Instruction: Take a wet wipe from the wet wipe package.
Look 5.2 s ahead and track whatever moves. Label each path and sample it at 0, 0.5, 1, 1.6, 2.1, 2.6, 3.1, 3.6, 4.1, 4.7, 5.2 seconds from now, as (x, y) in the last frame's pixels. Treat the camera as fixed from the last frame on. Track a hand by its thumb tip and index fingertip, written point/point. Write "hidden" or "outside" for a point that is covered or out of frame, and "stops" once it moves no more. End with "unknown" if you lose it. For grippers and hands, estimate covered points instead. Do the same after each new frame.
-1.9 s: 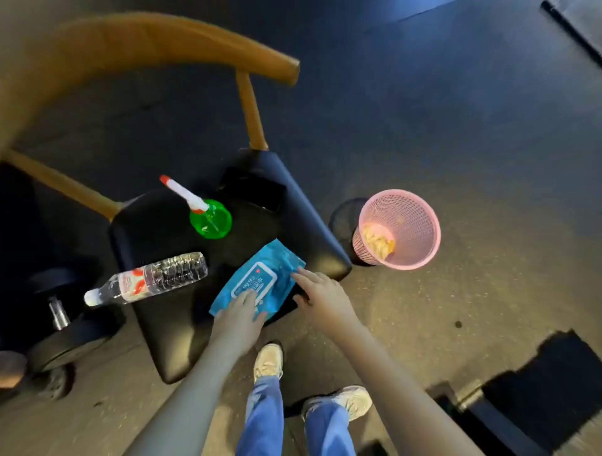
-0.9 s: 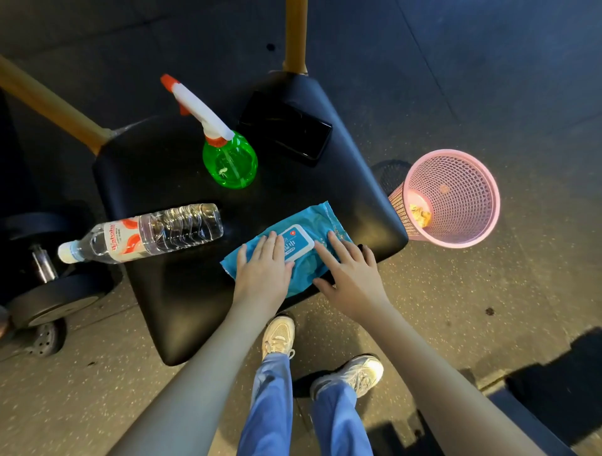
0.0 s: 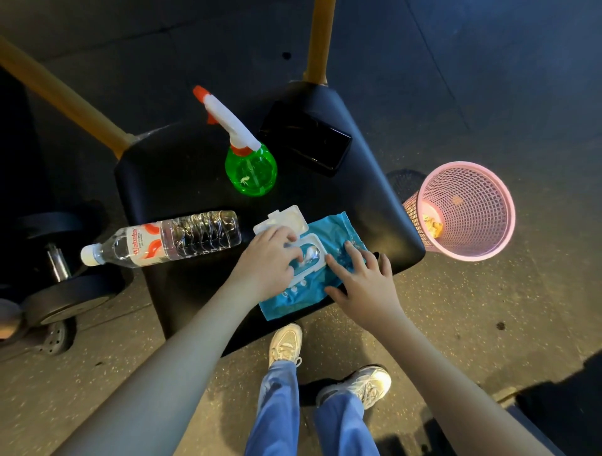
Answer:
blue wet wipe package: (307, 262) (303, 263) (297, 262) (299, 262) (298, 263) (297, 264) (303, 268) (305, 273) (305, 273) (305, 279) (309, 275)
white wet wipe: hidden hidden hidden (298, 257) (299, 258) (298, 261) (296, 257) (303, 253) (311, 242) (309, 239) (306, 241)
left hand: (290, 262)/(298, 257) (291, 273)/(291, 239) (291, 271)/(291, 241) (293, 271)/(293, 237) (293, 271)/(292, 238) (294, 267)/(292, 237) (294, 264)/(292, 235) (294, 264)/(292, 238) (296, 268)/(292, 242) (317, 255)/(300, 246) (305, 251)/(287, 249)
right hand: (325, 284)/(326, 247) (315, 268)/(318, 259) (302, 266)/(309, 264) (310, 259)/(314, 263) (314, 261)/(317, 259) (312, 261)/(308, 253) (326, 256)/(319, 256) (319, 257)/(322, 242) (341, 243)/(344, 248) (332, 234)/(321, 244) (330, 241)/(318, 248)

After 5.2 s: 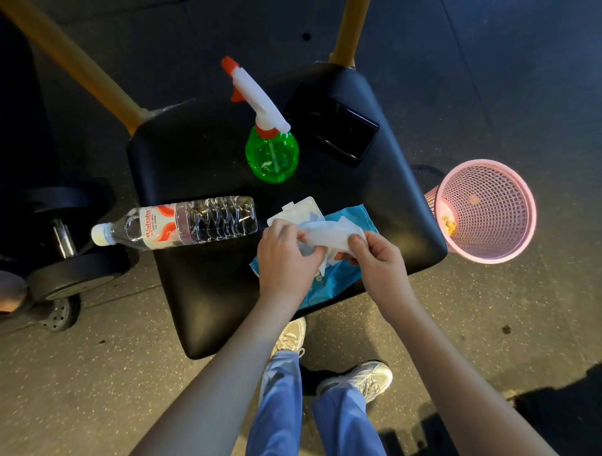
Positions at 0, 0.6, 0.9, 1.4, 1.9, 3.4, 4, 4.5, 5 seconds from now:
blue wet wipe package: (327, 269) (330, 269) (326, 262) (327, 261) (308, 265) (306, 256) (313, 255) (304, 256) (303, 253)
white wet wipe: (332, 234) (339, 234) (360, 224) (374, 218) (382, 237) (382, 237) (379, 240) (376, 252) (428, 278)
left hand: (325, 244)/(305, 240) (329, 240)/(322, 240) (312, 242)/(305, 243) (309, 262)/(289, 244) (291, 252)/(290, 259) (297, 250)/(301, 247) (296, 266)/(290, 256) (308, 286)/(298, 270) (327, 273)/(318, 248)
right hand: (353, 235)/(341, 242) (357, 234)/(344, 242) (391, 218)/(381, 230) (367, 232)/(375, 232) (317, 270)/(314, 261) (324, 272)/(315, 258) (374, 261)/(369, 247) (379, 272)/(375, 245) (420, 295)/(415, 271)

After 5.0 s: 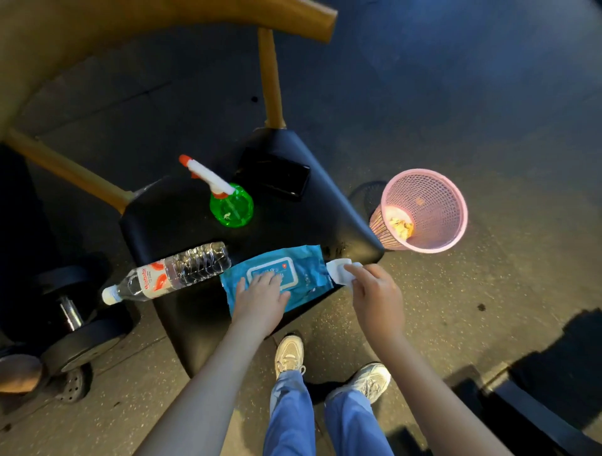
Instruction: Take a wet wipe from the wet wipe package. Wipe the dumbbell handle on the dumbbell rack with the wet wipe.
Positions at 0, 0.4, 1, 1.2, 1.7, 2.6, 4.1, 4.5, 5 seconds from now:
blue wet wipe package: (277, 276) (279, 265) (279, 265) hidden hidden hidden hidden hidden hidden
white wet wipe: (340, 271) (582, 337) outside outside outside outside outside outside outside
left hand: (288, 286)/(280, 269) (441, 289)/(427, 271) outside outside outside outside outside outside outside
right hand: (356, 286)/(347, 269) (536, 334)/(521, 319) outside outside outside outside outside outside outside

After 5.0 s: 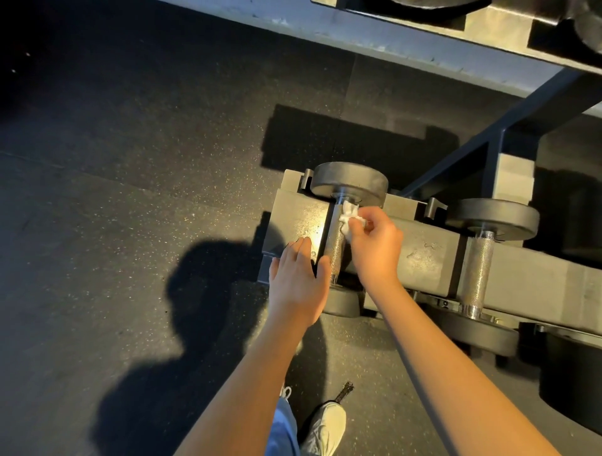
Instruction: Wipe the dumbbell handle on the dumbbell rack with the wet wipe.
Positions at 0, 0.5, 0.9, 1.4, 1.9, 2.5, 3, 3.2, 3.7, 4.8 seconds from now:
white wet wipe: (350, 218) (346, 233) (347, 226) (346, 220) (343, 227) (341, 253) (346, 239) (338, 245) (343, 222) (341, 237)
left hand: (324, 252)/(309, 232) (324, 254)/(311, 236) (315, 246)/(305, 224) (313, 247)/(305, 227) (314, 249)/(305, 225) (313, 249)/(305, 225) (314, 249)/(307, 230) (314, 247)/(305, 226) (314, 246)/(305, 224) (329, 225)/(330, 219)
right hand: (356, 217)/(354, 210) (346, 238)/(346, 230) (353, 226)/(351, 218) (350, 220)/(351, 216) (347, 231)/(350, 224) (343, 251)/(343, 257) (347, 234)/(346, 234) (339, 247)/(340, 254) (343, 233)/(344, 237) (357, 239)/(356, 223)

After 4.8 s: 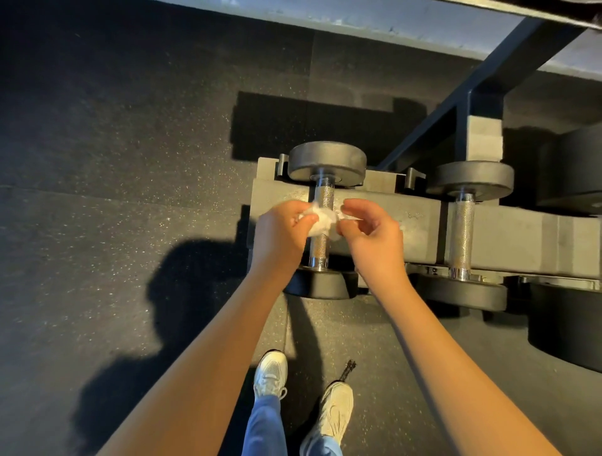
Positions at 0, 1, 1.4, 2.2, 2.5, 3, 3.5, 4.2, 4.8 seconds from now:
white wet wipe: (325, 220) (318, 222) (323, 202) (313, 204) (312, 220) (313, 216) (322, 204) (341, 193) (326, 188)
left hand: (312, 210)/(312, 203) (317, 215)/(312, 228) (318, 198)/(314, 216) (307, 200)/(314, 205) (309, 215)/(312, 223) (309, 212)/(311, 223) (314, 201)/(314, 202) (312, 172)/(313, 153) (310, 167)/(312, 137)
right hand: (342, 220)/(339, 204) (343, 240)/(342, 225) (344, 239)/(340, 226) (342, 240)/(339, 226) (335, 240)/(339, 225) (339, 243)/(339, 223) (341, 244)/(339, 224) (349, 188)/(344, 185) (329, 192)/(327, 195)

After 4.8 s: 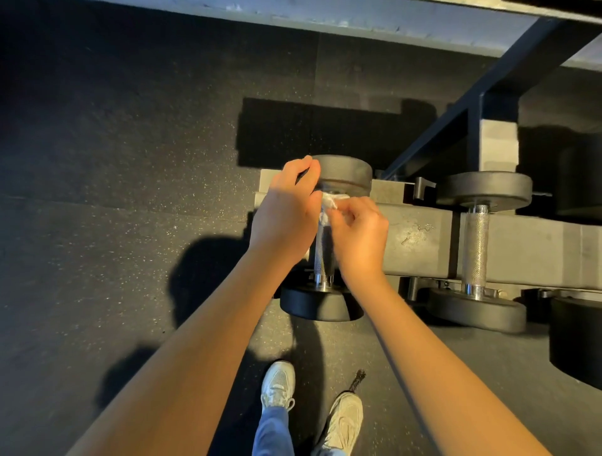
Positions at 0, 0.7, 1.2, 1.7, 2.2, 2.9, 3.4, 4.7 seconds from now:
white wet wipe: (330, 202) (326, 249) (332, 235) (333, 265) (497, 229) (487, 217) (482, 220) (479, 246)
left hand: (312, 183)/(315, 151) (312, 186)/(314, 157) (311, 184)/(312, 152) (319, 190)/(317, 166) (439, 208)/(450, 177) (479, 196)/(485, 155) (480, 199)/(478, 160) (480, 202)/(470, 172)
right hand: (333, 206)/(332, 209) (325, 245)/(329, 245) (336, 232)/(337, 231) (332, 259)/(337, 263) (504, 233)/(504, 219) (491, 213)/(497, 208) (489, 221)/(487, 213) (485, 246)/(485, 240)

